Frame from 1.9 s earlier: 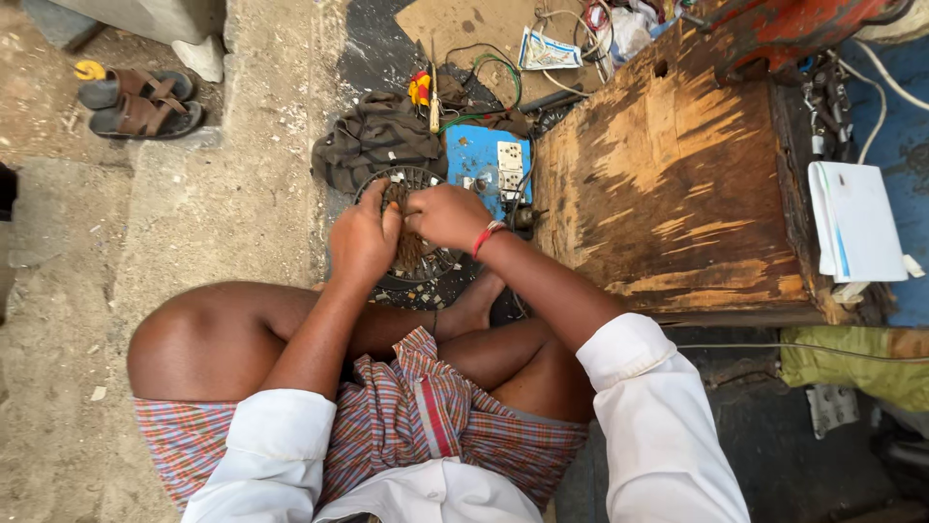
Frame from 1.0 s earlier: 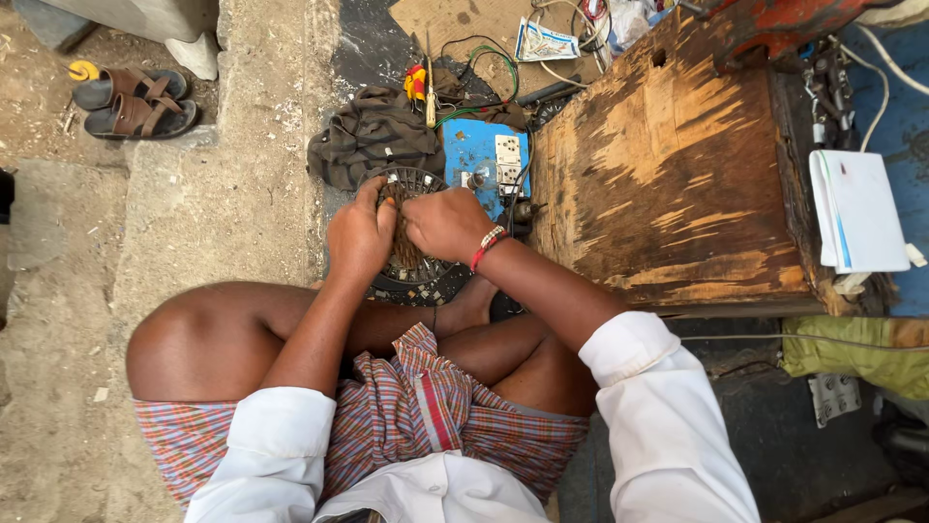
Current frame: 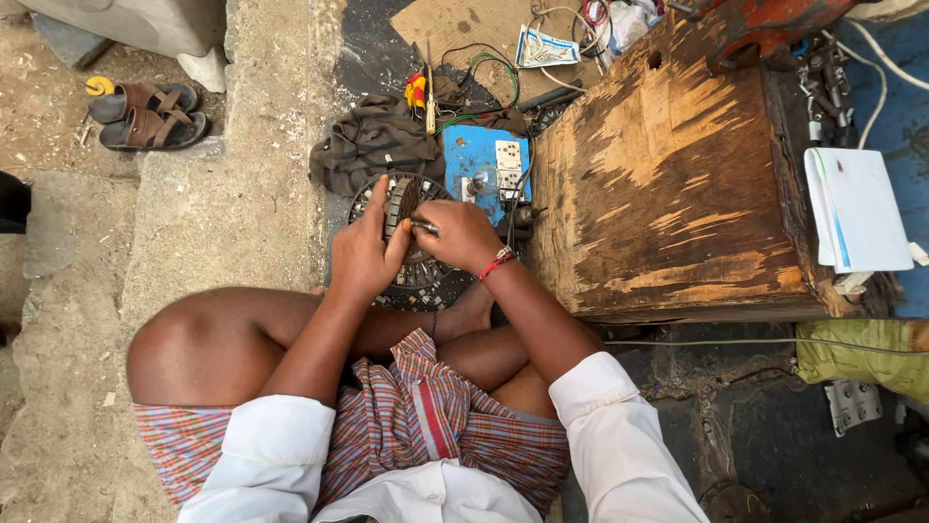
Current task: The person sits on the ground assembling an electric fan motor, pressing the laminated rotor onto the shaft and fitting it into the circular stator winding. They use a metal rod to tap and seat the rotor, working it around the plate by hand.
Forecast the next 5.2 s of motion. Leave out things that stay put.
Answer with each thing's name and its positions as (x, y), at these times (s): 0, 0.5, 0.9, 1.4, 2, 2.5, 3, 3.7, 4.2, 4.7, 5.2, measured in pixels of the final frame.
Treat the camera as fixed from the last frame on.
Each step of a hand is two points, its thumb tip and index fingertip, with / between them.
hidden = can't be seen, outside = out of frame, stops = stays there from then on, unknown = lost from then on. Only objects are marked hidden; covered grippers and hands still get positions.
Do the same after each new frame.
rusty slotted motor core with steel shaft: (402, 216) (394, 228) (394, 223) (392, 225) (403, 223) (404, 225) (400, 226) (365, 242) (362, 254) (369, 247) (398, 237)
left hand: (407, 223)/(380, 179) (390, 215)/(376, 208) (388, 211)/(375, 203) (385, 206)/(373, 199) (402, 212)/(390, 203) (408, 218)/(397, 202) (394, 214)/(385, 209) (335, 218)/(342, 219) (333, 229)/(340, 233) (340, 223)/(348, 226) (362, 216)/(375, 221)
right hand: (415, 232)/(418, 218) (408, 227)/(418, 231) (407, 245)/(415, 241) (407, 242)/(417, 238) (415, 227)/(413, 242) (425, 219)/(420, 228) (430, 214)/(427, 219) (515, 307)/(510, 299) (546, 346)/(537, 325) (482, 276)/(486, 244) (425, 240)/(427, 233)

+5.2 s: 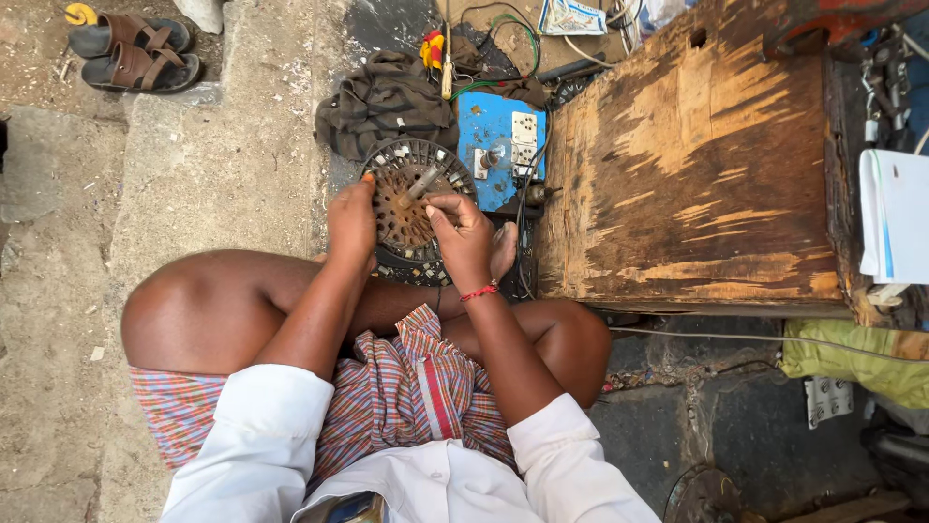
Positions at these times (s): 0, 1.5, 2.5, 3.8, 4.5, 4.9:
rusty slotted motor core with steel shaft: (402, 205) (411, 199) (411, 179) stops
left hand: (365, 179)/(379, 187) (393, 185)/(399, 186) (410, 174)/(399, 162) (398, 172)/(389, 166) (421, 184)/(409, 171) (411, 178)/(399, 172)
right hand: (429, 210)/(432, 202) (430, 190)/(429, 186) (434, 186)/(430, 177) (419, 196)/(412, 176) (432, 202)/(430, 181) (431, 210)/(420, 190)

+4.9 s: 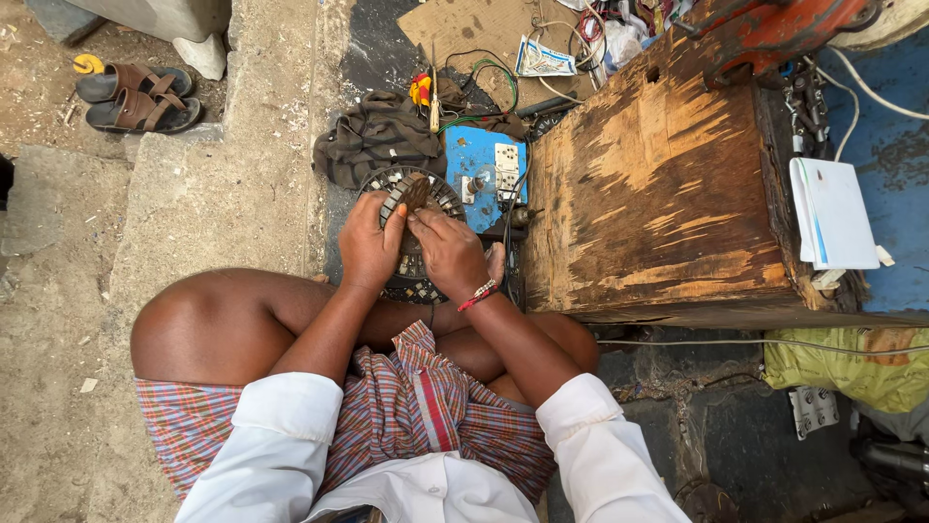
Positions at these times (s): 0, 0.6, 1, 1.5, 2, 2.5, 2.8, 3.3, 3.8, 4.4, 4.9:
rusty slotted motor core with steel shaft: (405, 208) (403, 204) (399, 203) (398, 205) (388, 192) (386, 187) (390, 188) (388, 195) (390, 189) (402, 189) (394, 189)
left hand: (402, 206)/(391, 202) (396, 202)/(386, 196) (389, 199)/(381, 198) (387, 201)/(377, 195) (384, 188)/(371, 184) (381, 180)/(367, 174) (384, 181)/(369, 176) (396, 191)/(378, 181) (400, 181)/(384, 172) (406, 184)/(396, 174) (396, 183)/(386, 175)
right hand: (421, 236)/(410, 218) (417, 230)/(407, 211) (412, 222)/(406, 204) (405, 219)/(405, 201) (398, 207)/(398, 200) (400, 194)/(398, 186) (402, 200)/(401, 196) (399, 214)/(403, 206) (403, 201)/(398, 196) (412, 197)/(412, 193) (407, 207)/(406, 195)

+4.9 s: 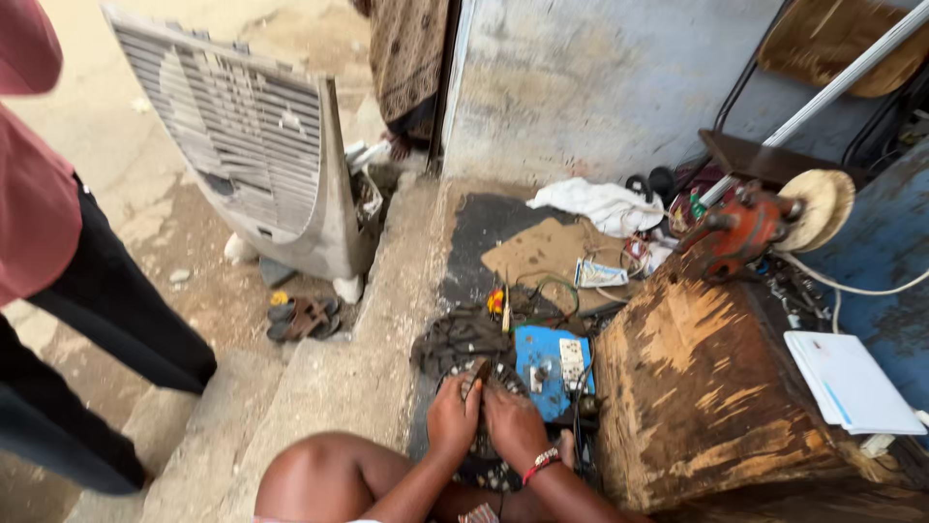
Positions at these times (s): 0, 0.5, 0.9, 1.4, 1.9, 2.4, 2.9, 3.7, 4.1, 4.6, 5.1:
rusty slotted motor core with steel shaft: (476, 386) (479, 392) (477, 385) (480, 382) (471, 396) (472, 398) (468, 401) stops
left hand: (477, 380)/(470, 374) (479, 386)/(472, 380) (477, 378)/(470, 372) (481, 375)/(473, 370) (473, 387)/(460, 385) (470, 399)/(462, 393) (469, 399)/(461, 390) (464, 403)/(456, 399) stops
right hand: (488, 404)/(487, 393) (489, 410)/(489, 399) (491, 399)/(491, 393) (492, 397)/(496, 392) (486, 410)/(486, 408) (479, 425)/(479, 408) (478, 423)/(482, 409) (489, 413)/(479, 409) (490, 411)/(483, 414) (480, 413)/(478, 416) (479, 413)/(482, 413)

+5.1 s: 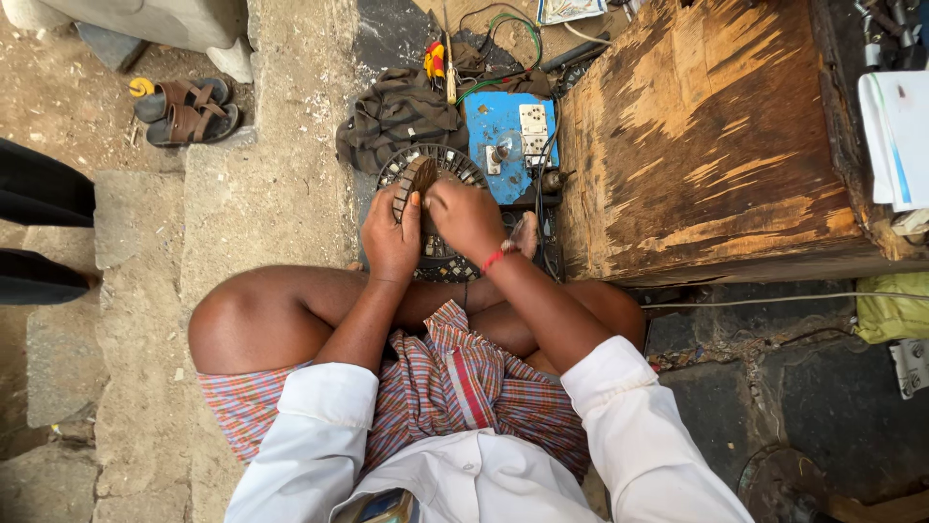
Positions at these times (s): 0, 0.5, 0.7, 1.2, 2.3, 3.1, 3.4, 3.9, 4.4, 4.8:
rusty slotted motor core with steel shaft: (414, 192) (411, 196) (410, 199) (407, 198) (416, 186) (420, 178) (412, 171) (398, 166) (398, 164) (405, 174)
left hand: (414, 196)/(403, 186) (408, 195)/(399, 189) (408, 202)/(399, 193) (405, 200)/(398, 193) (415, 195)/(404, 176) (420, 178)/(408, 161) (415, 167)/(404, 153) (401, 147)/(388, 138) (404, 143)/(392, 135) (404, 167)/(394, 155)
right hand: (429, 197)/(432, 196) (428, 204)/(431, 201) (430, 201)/(430, 203) (423, 201)/(422, 208) (435, 207)/(428, 194) (428, 179)/(423, 187) (423, 178)/(426, 170) unknown

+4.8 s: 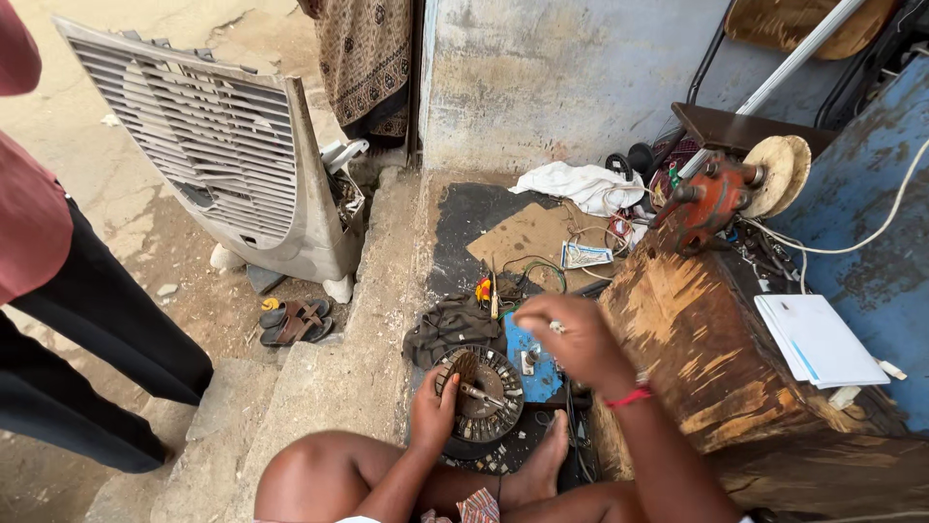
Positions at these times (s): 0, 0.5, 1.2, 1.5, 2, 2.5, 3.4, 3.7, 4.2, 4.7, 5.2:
rusty slotted motor core with steel shaft: (456, 379) (459, 378) (462, 402) stops
left hand: (456, 373)/(448, 363) (458, 379)/(450, 368) (461, 405)/(451, 392) (458, 406)/(450, 396) (458, 405)/(448, 396) (458, 400)/(450, 394) (458, 403)/(449, 396) (453, 402)/(446, 395) (455, 408)/(446, 402) stops
right hand: (523, 322)/(520, 320) (466, 388)/(469, 384) (474, 417)/(478, 414) (476, 420)/(474, 414) (472, 426)/(471, 412) (472, 428)/(478, 415) (471, 429)/(471, 409) (468, 427)/(467, 417) (468, 429)/(473, 418) (468, 428)/(471, 412) (467, 426)/(465, 417)

